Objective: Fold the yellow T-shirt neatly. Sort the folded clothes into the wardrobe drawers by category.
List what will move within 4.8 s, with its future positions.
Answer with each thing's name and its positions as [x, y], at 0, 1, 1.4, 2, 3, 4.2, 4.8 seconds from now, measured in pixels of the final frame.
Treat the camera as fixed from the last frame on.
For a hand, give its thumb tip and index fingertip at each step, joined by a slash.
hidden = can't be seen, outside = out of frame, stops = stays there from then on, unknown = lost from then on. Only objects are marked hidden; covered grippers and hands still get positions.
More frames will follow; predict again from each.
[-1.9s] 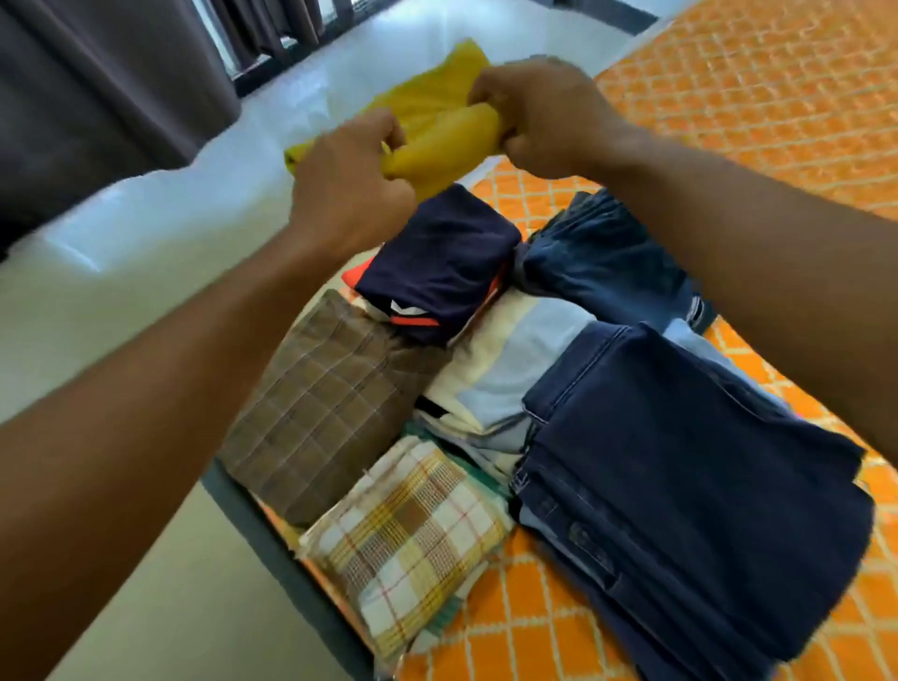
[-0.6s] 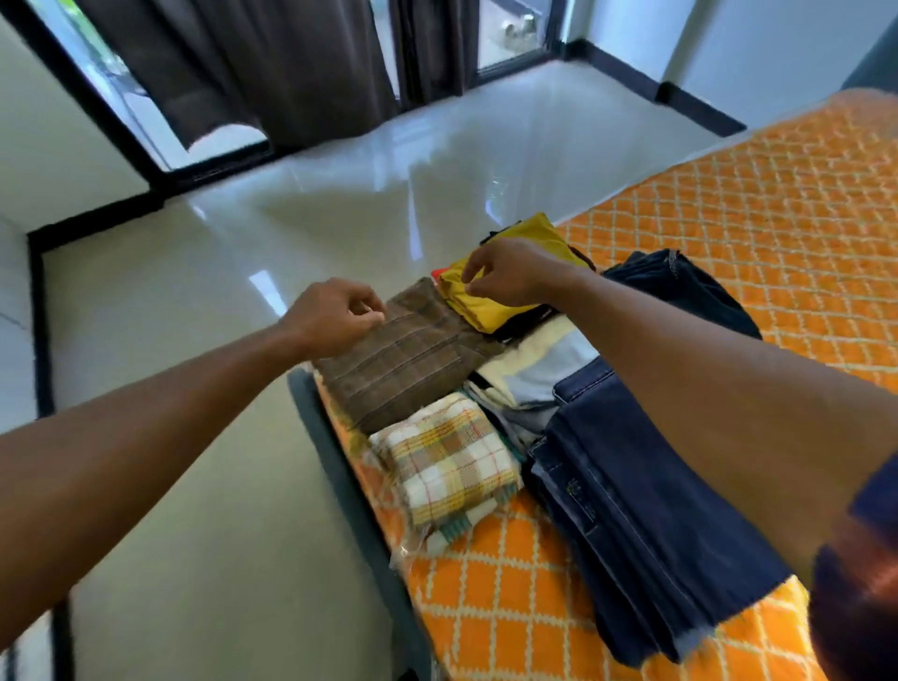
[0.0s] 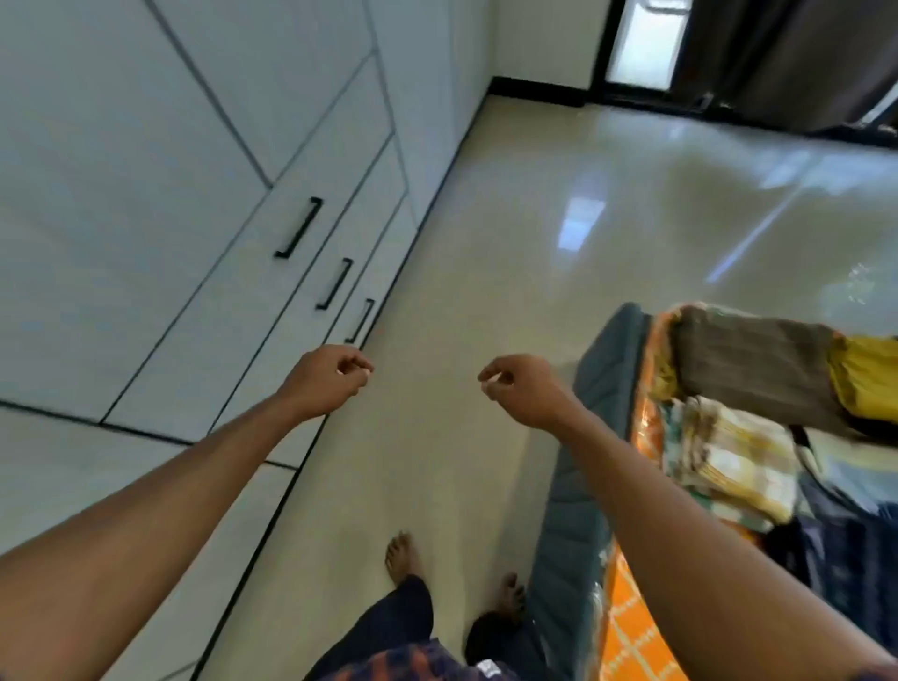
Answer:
white wardrobe drawer with black handle: [281, 239] [281, 239] [298, 241] [312, 267] [354, 295] [379, 294] [379, 294]
left hand: [364, 376]/[371, 376] [274, 282]/[276, 276] [287, 245]/[289, 245] [334, 257]/[330, 254] [351, 420]/[351, 418] [437, 441]/[433, 451] [669, 427]/[649, 422]
right hand: [486, 387]/[479, 384] [302, 247]/[303, 245] [301, 248]/[290, 243] [329, 261]/[327, 256] [353, 371]/[392, 360] [463, 463]/[474, 489] [751, 448]/[775, 463]

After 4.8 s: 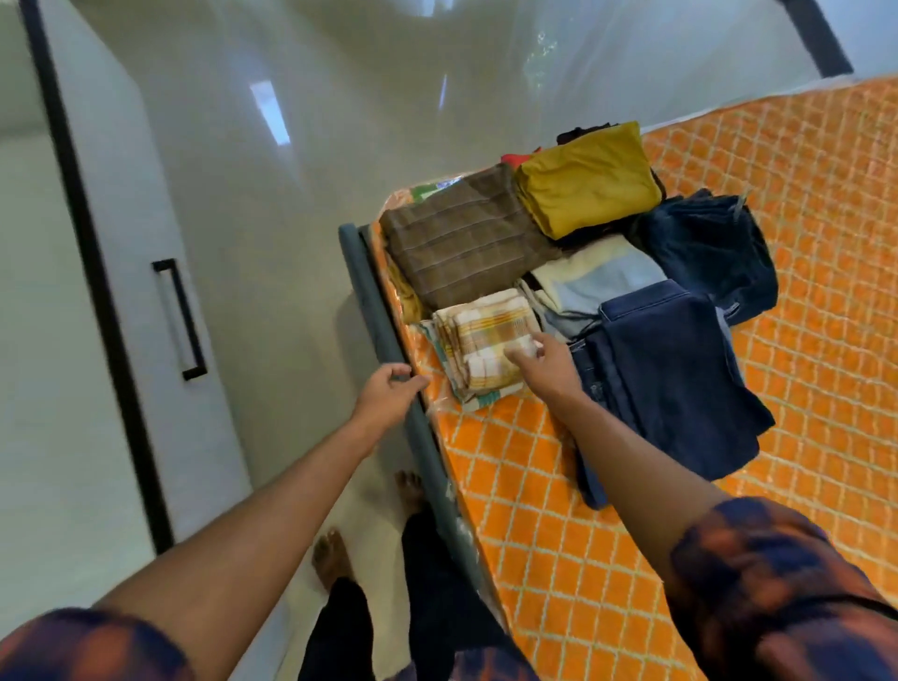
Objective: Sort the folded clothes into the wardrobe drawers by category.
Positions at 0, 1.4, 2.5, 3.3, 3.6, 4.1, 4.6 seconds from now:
stack of yellow-white checked cloths: [485, 345] [104, 605] [97, 633] hidden hidden hidden hidden
stack of folded blue jeans: [671, 382] [671, 382] [671, 382] [671, 382] [642, 389] [626, 389] [576, 446]
left hand: [430, 374]/[415, 373] outside/[109, 560] [76, 633]/[78, 602] [550, 448]/[522, 420] [638, 402]/[581, 378] [611, 397]/[581, 377] [554, 438]/[542, 419]
right hand: [501, 347]/[528, 336] [188, 616]/[266, 460] [93, 639]/[113, 583] [686, 466]/[720, 466] [735, 405]/[766, 402] [705, 394]/[677, 381] [638, 487]/[614, 470]

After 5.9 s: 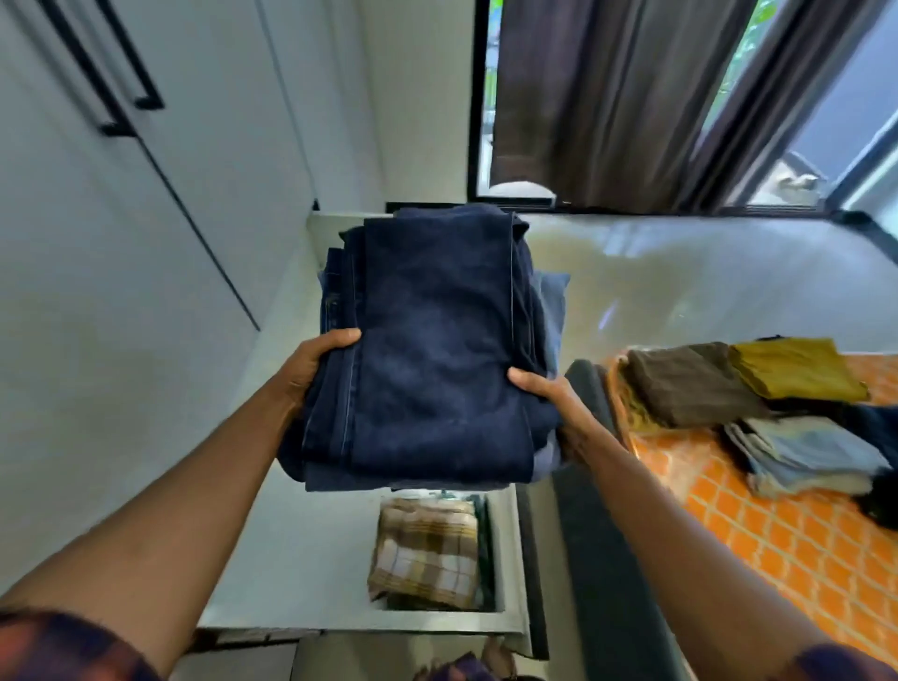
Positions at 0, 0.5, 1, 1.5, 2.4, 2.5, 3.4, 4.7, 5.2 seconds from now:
stack of folded blue jeans: [428, 348] [379, 370] [401, 394] [410, 415] [410, 398] stops
brown plaid folded shirt stack: [688, 385] [688, 385] [688, 385] [688, 385] [688, 385] [688, 385] [688, 385] [644, 383] [638, 362]
left hand: [367, 345]/[383, 351] [323, 352]/[336, 361] [357, 367]/[367, 379] [375, 394]/[376, 393] [404, 387]/[410, 382] [439, 402]/[444, 399] [640, 426]/[638, 420] [624, 373]/[605, 374] [618, 341]/[602, 356]
right hand: [499, 372]/[505, 358] [436, 369]/[443, 373] [433, 389]/[442, 394] [434, 407]/[471, 382] [467, 395]/[465, 388] [514, 410]/[507, 405] [717, 461]/[720, 453] [669, 374]/[680, 379] [669, 364]/[660, 368]

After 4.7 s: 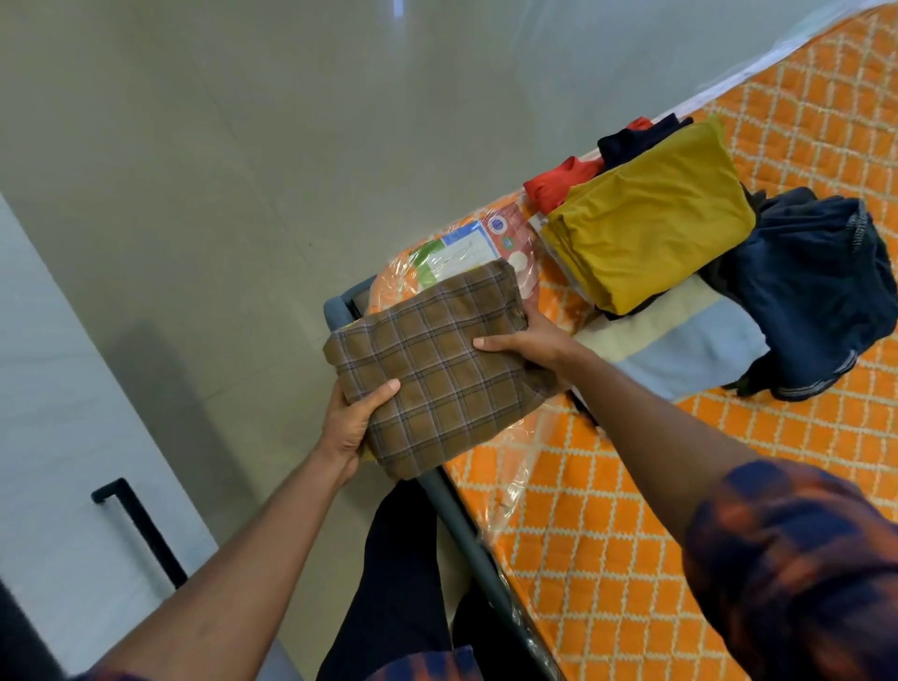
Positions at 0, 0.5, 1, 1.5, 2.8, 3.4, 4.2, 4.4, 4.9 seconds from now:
brown plaid folded shirt stack: [442, 368] [398, 441] outside outside outside outside outside outside outside
left hand: [400, 384]/[378, 362] [324, 475]/[335, 422] outside unknown
right hand: [475, 347]/[501, 307] [455, 426]/[451, 386] outside outside outside outside outside outside outside

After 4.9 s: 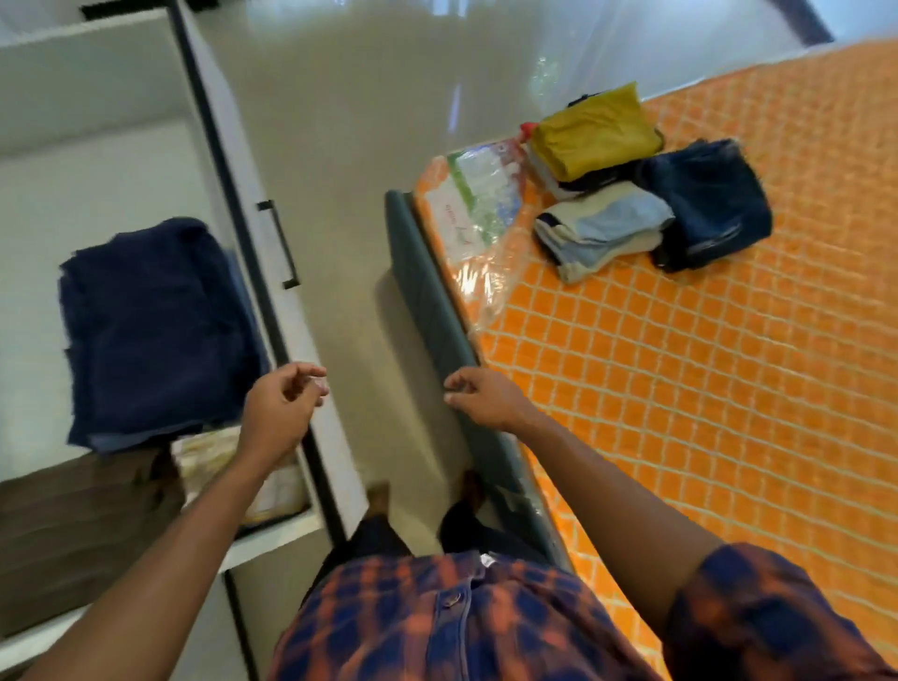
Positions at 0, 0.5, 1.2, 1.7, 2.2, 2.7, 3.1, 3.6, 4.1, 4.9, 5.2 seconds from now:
light blue and cream folded clothes: [600, 227] [600, 227] [601, 245] [597, 315] [601, 311] [553, 344] [419, 315] [125, 416] [57, 385] [58, 387] [46, 384]
left hand: [316, 387]/[327, 380] [490, 309]/[499, 301] [512, 278]/[517, 210] [511, 279]/[517, 213] [588, 276]/[558, 264] [541, 316]/[530, 296] [379, 307]/[353, 273] [13, 482]/outside [20, 428]/[28, 419] [30, 449]/[23, 461] [67, 413]/[58, 400]
right hand: [448, 399]/[447, 391] [568, 341]/[569, 341] [606, 214]/[617, 244] [639, 281]/[638, 330] [644, 280]/[646, 290] [595, 352]/[597, 346] [481, 328]/[479, 299] [107, 375]/[124, 337] outside outside [126, 316]/[119, 309]

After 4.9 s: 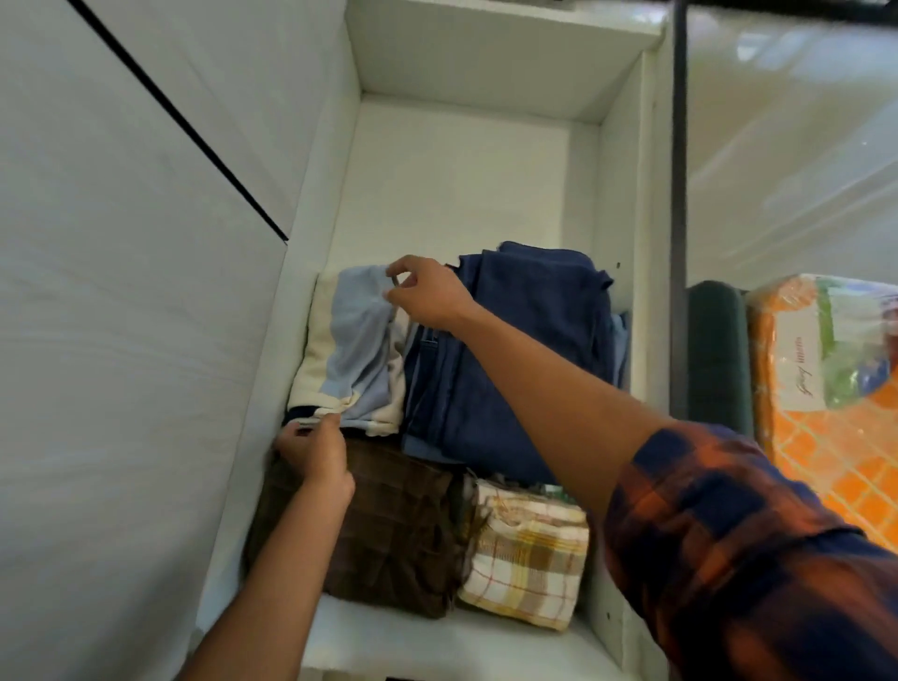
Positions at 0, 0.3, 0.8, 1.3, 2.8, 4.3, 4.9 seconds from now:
yellow T-shirt (with its stack of folded T-shirts): outside outside outside outside outside outside [797, 301]
left hand: [335, 418]/[318, 421] [430, 436]/[439, 426] [831, 557]/[860, 566] [884, 492]/[870, 441] [875, 430]/[816, 417] outside/[894, 369] [877, 302]/[708, 259]
right hand: [392, 292]/[389, 275] [587, 397]/[572, 379] outside outside outside outside outside/[776, 225]

